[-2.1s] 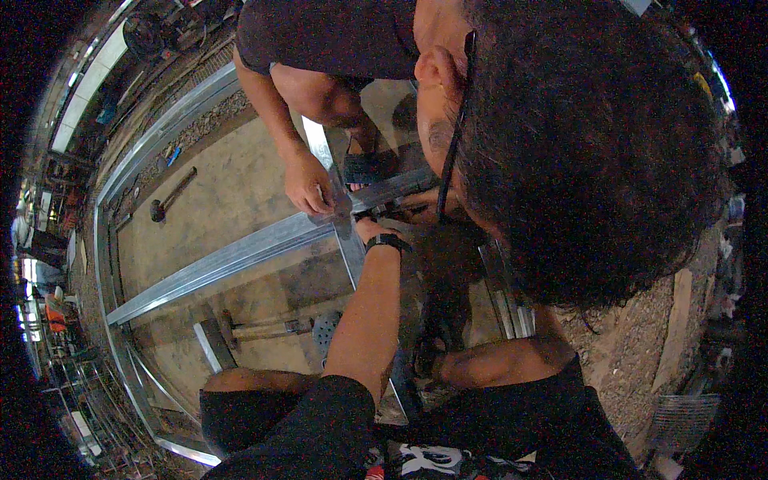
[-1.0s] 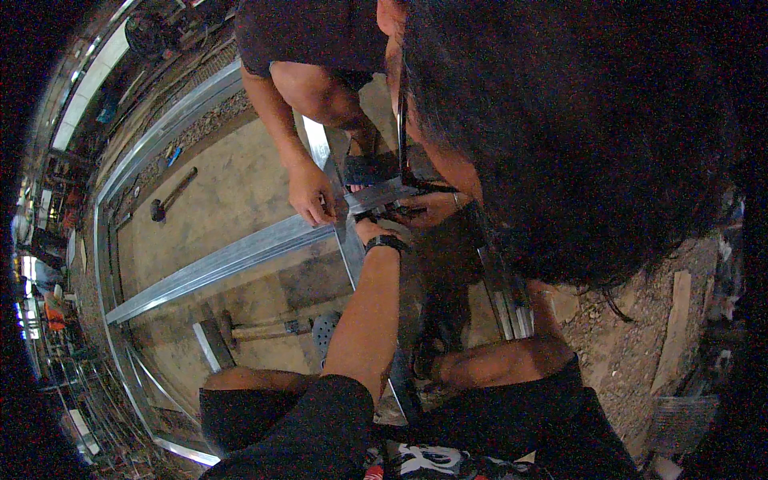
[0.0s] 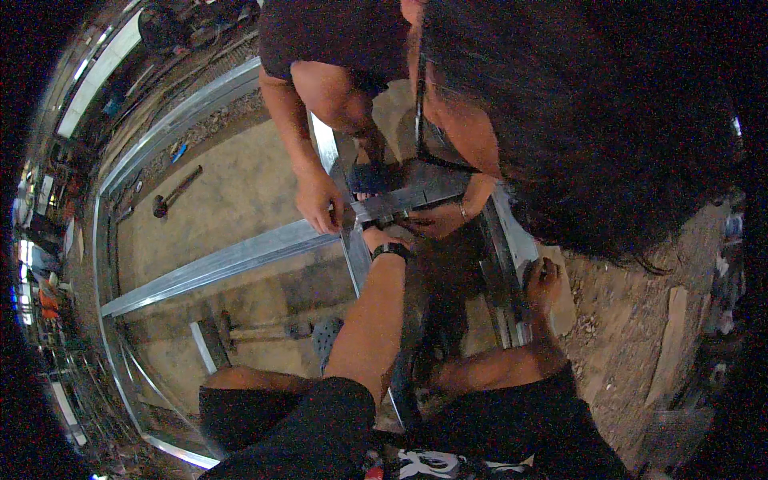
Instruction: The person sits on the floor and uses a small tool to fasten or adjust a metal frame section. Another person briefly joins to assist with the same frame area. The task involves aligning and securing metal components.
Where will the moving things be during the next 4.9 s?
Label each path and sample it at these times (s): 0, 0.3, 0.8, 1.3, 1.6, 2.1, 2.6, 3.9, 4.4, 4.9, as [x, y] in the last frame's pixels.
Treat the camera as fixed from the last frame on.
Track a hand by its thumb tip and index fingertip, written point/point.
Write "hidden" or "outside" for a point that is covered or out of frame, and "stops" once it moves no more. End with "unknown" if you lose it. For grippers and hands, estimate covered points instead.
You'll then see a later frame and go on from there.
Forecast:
black metal latch: [385, 221] [376, 215] [405, 218] [387, 223] [388, 220] [385, 212] [397, 216] [378, 215] [390, 217] [371, 211]
small thin dark tool: [542, 269] [445, 248] [427, 228] [409, 228] [410, 223] [492, 268] [541, 294] [529, 283] [536, 290] [524, 278]
left hand: [371, 219]/[383, 217] [369, 214]/[373, 213] [387, 213]/[401, 206] [377, 217]/[386, 215] [383, 211]/[388, 212] [373, 215]/[378, 215] [378, 213]/[389, 206] [354, 210]/[363, 199] [375, 205]/[379, 208] [382, 223]/[359, 212]
right hand: [538, 261]/[545, 257] [440, 254]/[441, 225] [432, 262]/[418, 220] [411, 267]/[394, 222] [412, 260]/[400, 215] [484, 268]/[496, 245] [532, 291]/[551, 277] [519, 280]/[539, 266] [526, 286]/[546, 273] [515, 275]/[533, 260]

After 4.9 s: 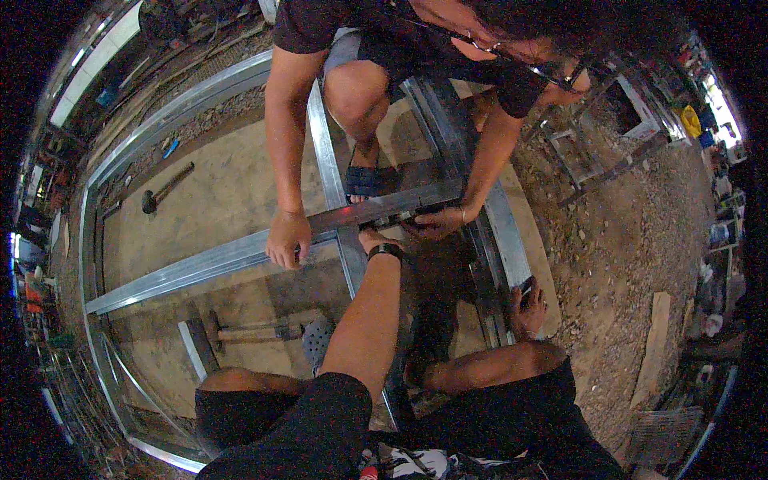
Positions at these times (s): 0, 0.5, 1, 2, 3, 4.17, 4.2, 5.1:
black metal latch: [384, 222] [403, 230] hidden hidden [405, 230] [406, 235] [405, 234] [412, 232]
small thin dark tool: [526, 293] [538, 305] [539, 304] [538, 305] [539, 305] [538, 311] stops
left hand: [393, 234]/[371, 222] [413, 241]/[392, 227] unknown
right hand: [517, 289]/[535, 276] [528, 300]/[547, 290] [530, 300]/[548, 290] [530, 300]/[546, 290] [533, 301]/[548, 290] stops

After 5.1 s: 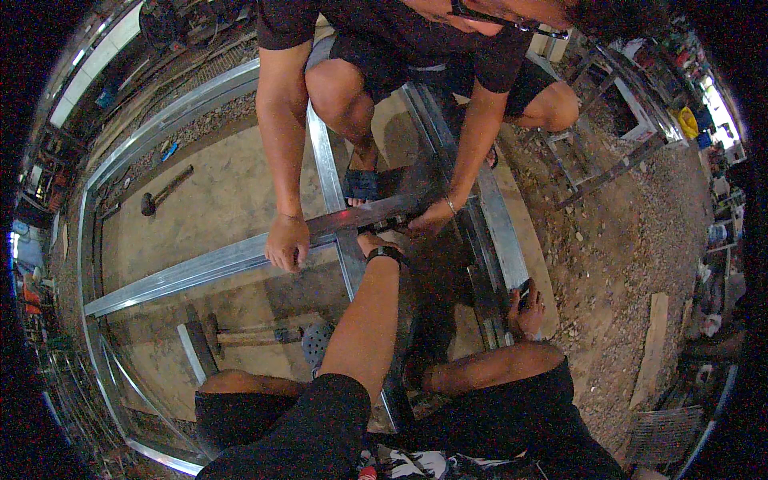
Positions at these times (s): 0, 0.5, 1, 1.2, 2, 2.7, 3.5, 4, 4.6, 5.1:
left hand: [390, 237]/[372, 229] [395, 240]/[364, 223] [394, 243]/[367, 224] [395, 242]/[373, 229] [389, 238]/[371, 230] [354, 218]/[363, 210] [357, 217]/[365, 206] [357, 219]/[366, 210] [355, 224]/[365, 220] [360, 218]/[370, 209]

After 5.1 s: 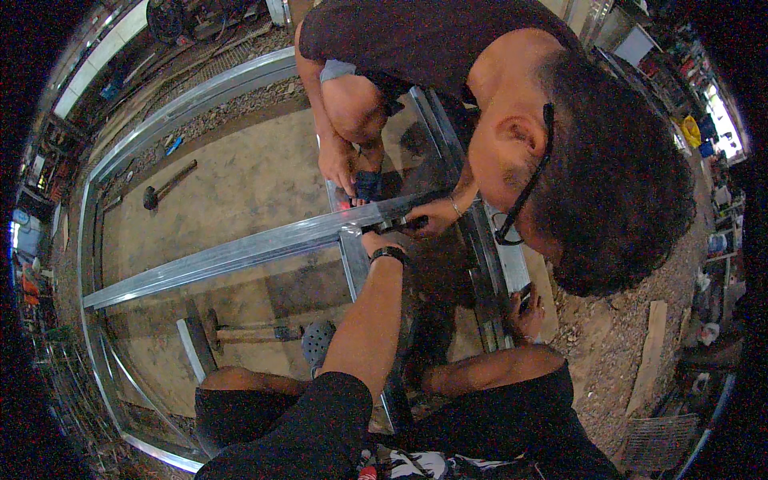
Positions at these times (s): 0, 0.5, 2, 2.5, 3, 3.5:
small thin dark tool: [526, 300] [530, 305] [410, 256] [379, 240] [371, 243] hidden
left hand: [366, 218]/[376, 210] [377, 220]/[388, 216] [363, 221]/[371, 217] [358, 223]/[368, 221] [372, 241]/[385, 241] [356, 329]/[355, 317]
right hand: [516, 296]/[534, 286] [520, 299]/[539, 289] [400, 254]/[400, 253] [385, 244]/[374, 239] [376, 245]/[374, 231] [362, 251]/[372, 224]

